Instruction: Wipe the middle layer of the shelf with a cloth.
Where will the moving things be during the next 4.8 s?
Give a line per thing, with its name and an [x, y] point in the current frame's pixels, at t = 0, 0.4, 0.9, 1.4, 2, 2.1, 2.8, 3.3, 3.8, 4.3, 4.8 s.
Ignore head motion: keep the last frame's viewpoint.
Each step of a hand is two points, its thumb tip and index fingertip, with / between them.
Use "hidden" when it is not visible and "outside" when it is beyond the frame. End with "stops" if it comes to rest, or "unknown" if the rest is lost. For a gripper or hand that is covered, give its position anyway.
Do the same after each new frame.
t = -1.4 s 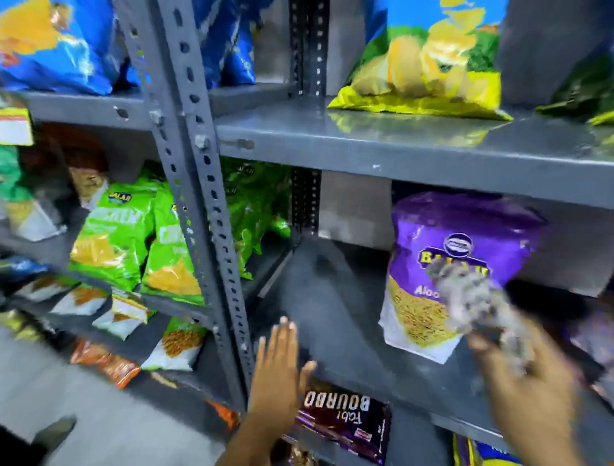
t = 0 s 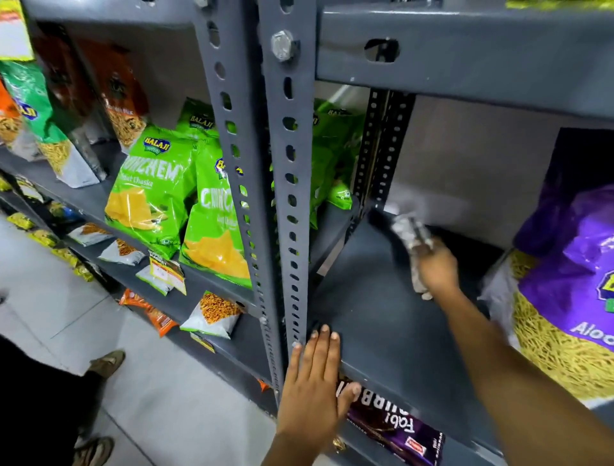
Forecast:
black and white checkered cloth: [416, 250] [378, 252] [398, 278] [402, 300] [362, 314] [360, 341] [423, 400] [400, 369] outside outside outside
left hand: [353, 373]/[330, 336] [355, 382]/[331, 338] [331, 321]/[301, 272] [331, 303]/[299, 270] [329, 305]/[301, 267] [329, 309]/[301, 269] [328, 306]/[300, 262] [348, 323]/[317, 277] [388, 362]/[372, 320] [434, 370]/[407, 325] [505, 389]/[459, 336]
right hand: [418, 246]/[419, 247] [358, 249]/[360, 232] [393, 271]/[388, 256] [393, 291]/[387, 274] [337, 316]/[323, 295] [345, 345]/[333, 321] [421, 405]/[397, 380] [370, 394]/[382, 335] outside/[571, 437] outside/[590, 448] outside

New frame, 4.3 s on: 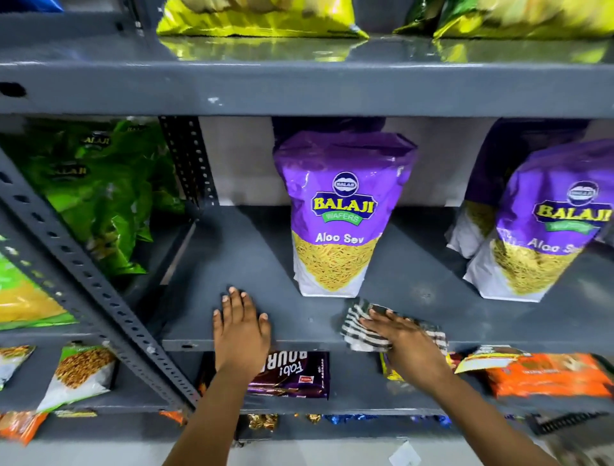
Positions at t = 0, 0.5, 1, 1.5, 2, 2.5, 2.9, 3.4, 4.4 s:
black and white checkered cloth: [386, 330] [416, 250] [393, 237] [409, 282] [400, 261] [399, 291] [395, 287] [397, 303] [412, 327]
left hand: [261, 309]/[241, 287] [308, 298]/[283, 278] [314, 300]/[285, 276] [310, 297]/[284, 278] [312, 295]/[285, 278] [314, 295]/[286, 278] [312, 296]/[285, 278] [310, 297]/[285, 277] [307, 299]/[286, 279]
right hand: [397, 342]/[359, 308] [418, 242]/[402, 239] [380, 242]/[372, 226] [414, 290]/[397, 277] [399, 262]/[386, 254] [406, 292]/[385, 286] [396, 291]/[378, 282] [400, 314]/[379, 302] [388, 299]/[396, 275]

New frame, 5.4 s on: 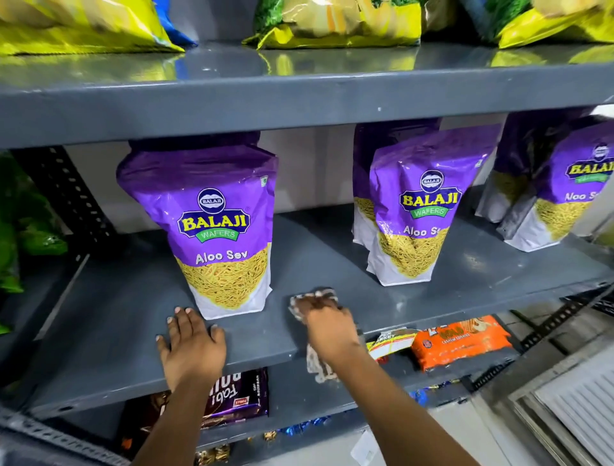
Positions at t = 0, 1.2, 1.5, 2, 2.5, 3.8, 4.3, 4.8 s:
black and white checkered cloth: [321, 334] [472, 325] [489, 304] [437, 203] [437, 216] [465, 253] [480, 281] [488, 284]
left hand: [208, 324]/[184, 305] [371, 283]/[342, 269] [371, 280]/[345, 267] [376, 290]/[351, 298] [380, 277]/[343, 268] [371, 282]/[345, 269] stops
right hand: [318, 318]/[302, 302] [464, 313]/[443, 301] [465, 283]/[442, 279] [427, 219]/[416, 214] [420, 231]/[408, 223] [461, 251]/[440, 241] [484, 278]/[449, 283] [503, 280]/[466, 293]

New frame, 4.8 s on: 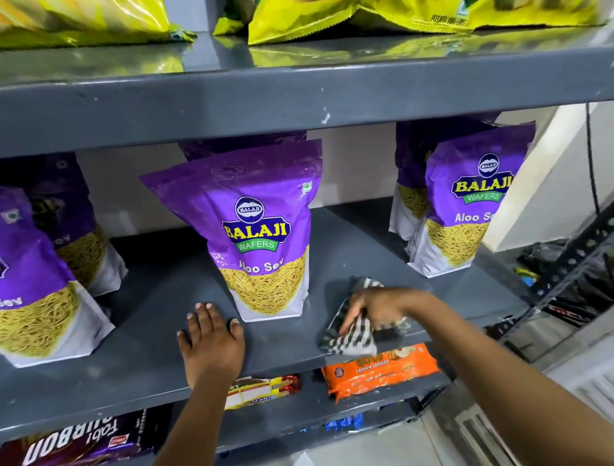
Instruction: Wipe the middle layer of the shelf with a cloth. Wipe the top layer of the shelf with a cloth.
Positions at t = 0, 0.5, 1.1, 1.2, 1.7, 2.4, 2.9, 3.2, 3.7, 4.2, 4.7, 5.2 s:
black and white checkered cloth: [363, 322] [365, 253] [356, 271] [329, 299] [346, 329] [351, 324] [489, 300] [399, 331] [205, 377] [30, 409] outside hidden
left hand: [229, 320]/[206, 302] [233, 321]/[206, 302] [228, 321]/[206, 303] [228, 322]/[206, 304] [228, 326]/[206, 307] [227, 323]/[206, 304] [228, 320]/[206, 302] [224, 325]/[204, 306] outside outside outside outside
right hand: [379, 317]/[337, 331] [348, 265]/[350, 241] [361, 284]/[369, 265] [311, 324]/[332, 299] [336, 317]/[354, 286] [329, 332]/[332, 298] [489, 317]/[501, 304] [374, 340]/[370, 318] [173, 404]/[178, 376] [7, 430]/outside outside unknown

